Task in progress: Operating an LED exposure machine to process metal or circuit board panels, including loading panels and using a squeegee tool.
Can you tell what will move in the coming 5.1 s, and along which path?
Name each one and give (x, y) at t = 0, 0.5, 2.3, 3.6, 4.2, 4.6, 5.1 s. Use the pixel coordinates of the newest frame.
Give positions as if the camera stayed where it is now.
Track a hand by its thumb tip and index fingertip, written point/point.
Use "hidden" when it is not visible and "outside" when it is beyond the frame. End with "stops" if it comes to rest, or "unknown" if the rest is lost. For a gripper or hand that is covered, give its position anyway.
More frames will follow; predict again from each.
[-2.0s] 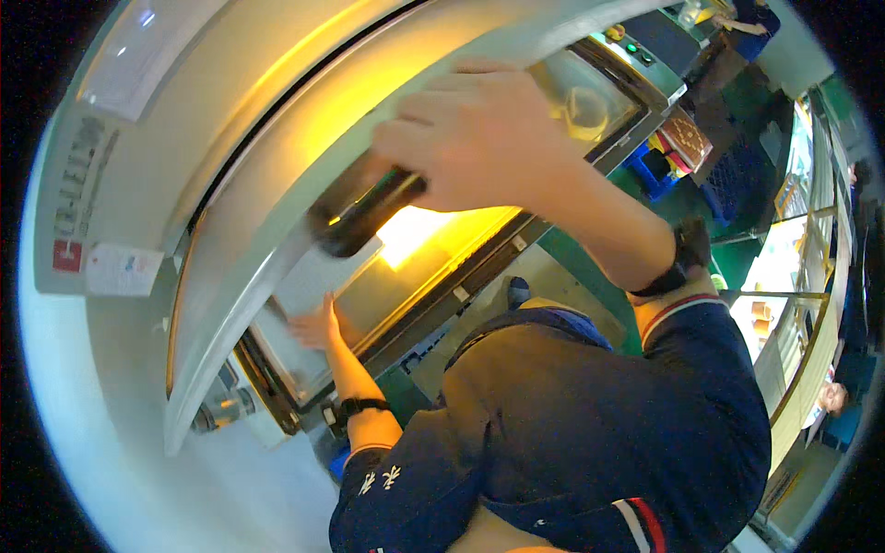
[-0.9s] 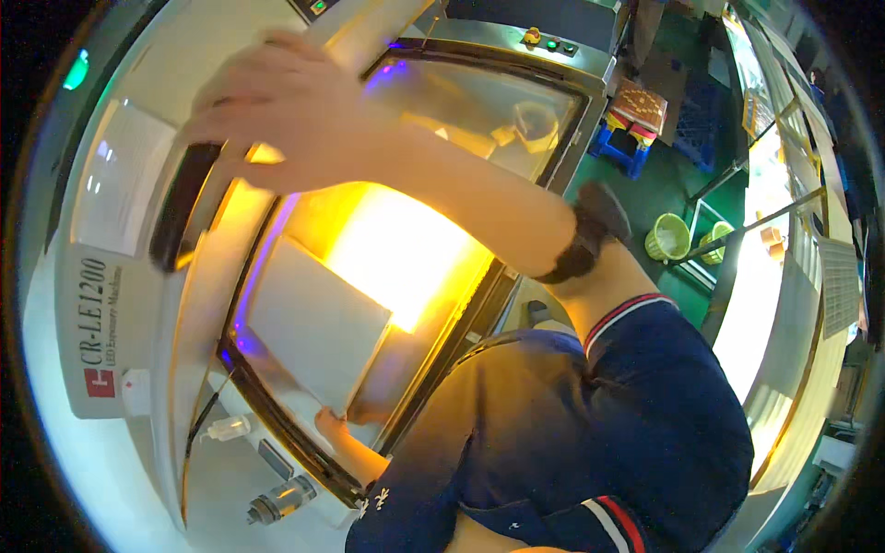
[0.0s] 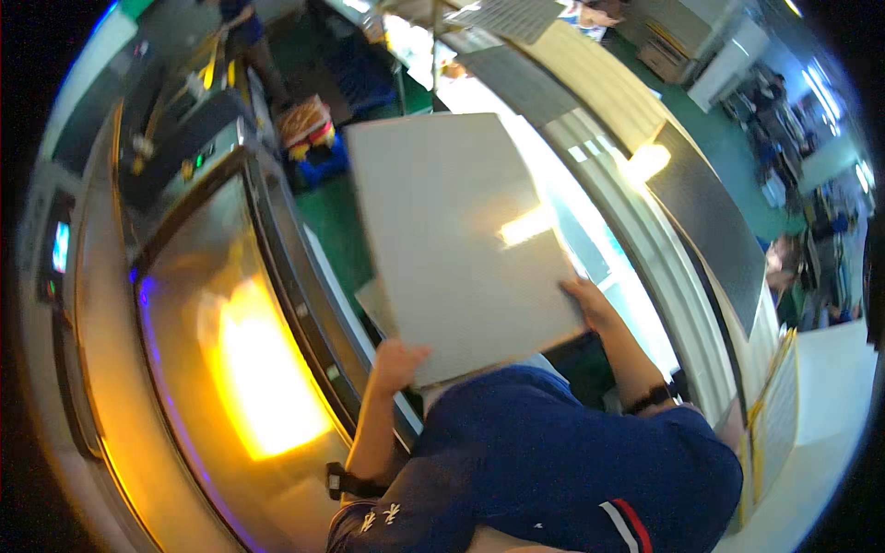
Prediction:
exposure machine lid with black handle: (113, 353) (113, 353) (113, 353) (113, 353) (113, 353) (318, 408) (441, 306)
plain light grey panel: (463, 246) (624, 276) (659, 242) hidden hidden hidden hidden
dark glossy panel: (708, 221) (708, 221) (571, 76) (519, 369) (507, 385) (498, 396) (502, 399)
grid-patterned panel: (512, 17) (512, 17) (601, 147) (429, 256) (462, 276) stops
left hand: (430, 354)/(420, 339) (526, 261)/(536, 266) (527, 95)/(520, 65) (577, 365)/(564, 388) unknown
right hand: (561, 284)/(552, 288) (632, 326)/(620, 329) (609, 214)/(604, 209) (465, 196)/(454, 204) (464, 238)/(432, 222) (520, 99)/(500, 87) (537, 206)/(528, 204)

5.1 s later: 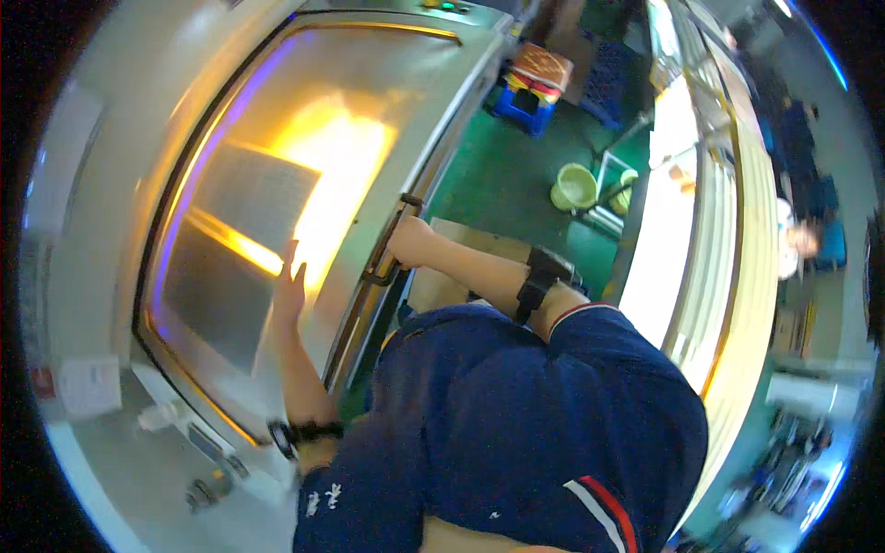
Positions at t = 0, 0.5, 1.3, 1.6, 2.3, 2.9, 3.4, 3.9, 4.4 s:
yellow squeegee with blue blade: hidden hidden hidden (470, 218) (324, 315) (188, 247) (306, 323) (194, 211) (333, 289)
left hand: (298, 265)/(293, 250) (323, 272)/(292, 261) (320, 289)/(289, 277) (319, 285)/(288, 272) (316, 387)/(295, 363) (177, 295)/(170, 275) (295, 385)/(284, 354) (172, 256)/(170, 237) (311, 356)/(301, 322)
right hand: (409, 265)/(408, 253) (439, 268)/(434, 253) (452, 210)/(449, 202) (494, 220)/(480, 212) (354, 265)/(328, 269) (210, 208)/(190, 213) (338, 274)/(311, 277) (213, 178)/(201, 186) (363, 235)/(338, 243)

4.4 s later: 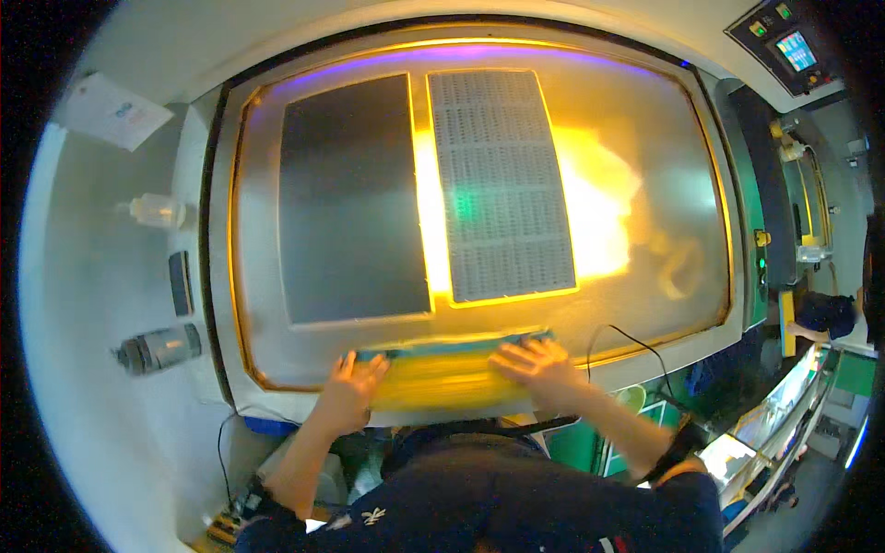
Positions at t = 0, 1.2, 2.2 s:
yellow squeegee with blue blade: (445, 373) (493, 80) (554, 341)
left hand: (360, 383)/(382, 348) (416, 91)/(439, 65) (467, 379)/(491, 342)
right hand: (521, 370)/(497, 349) (552, 87)/(529, 61) (611, 350)/(597, 328)

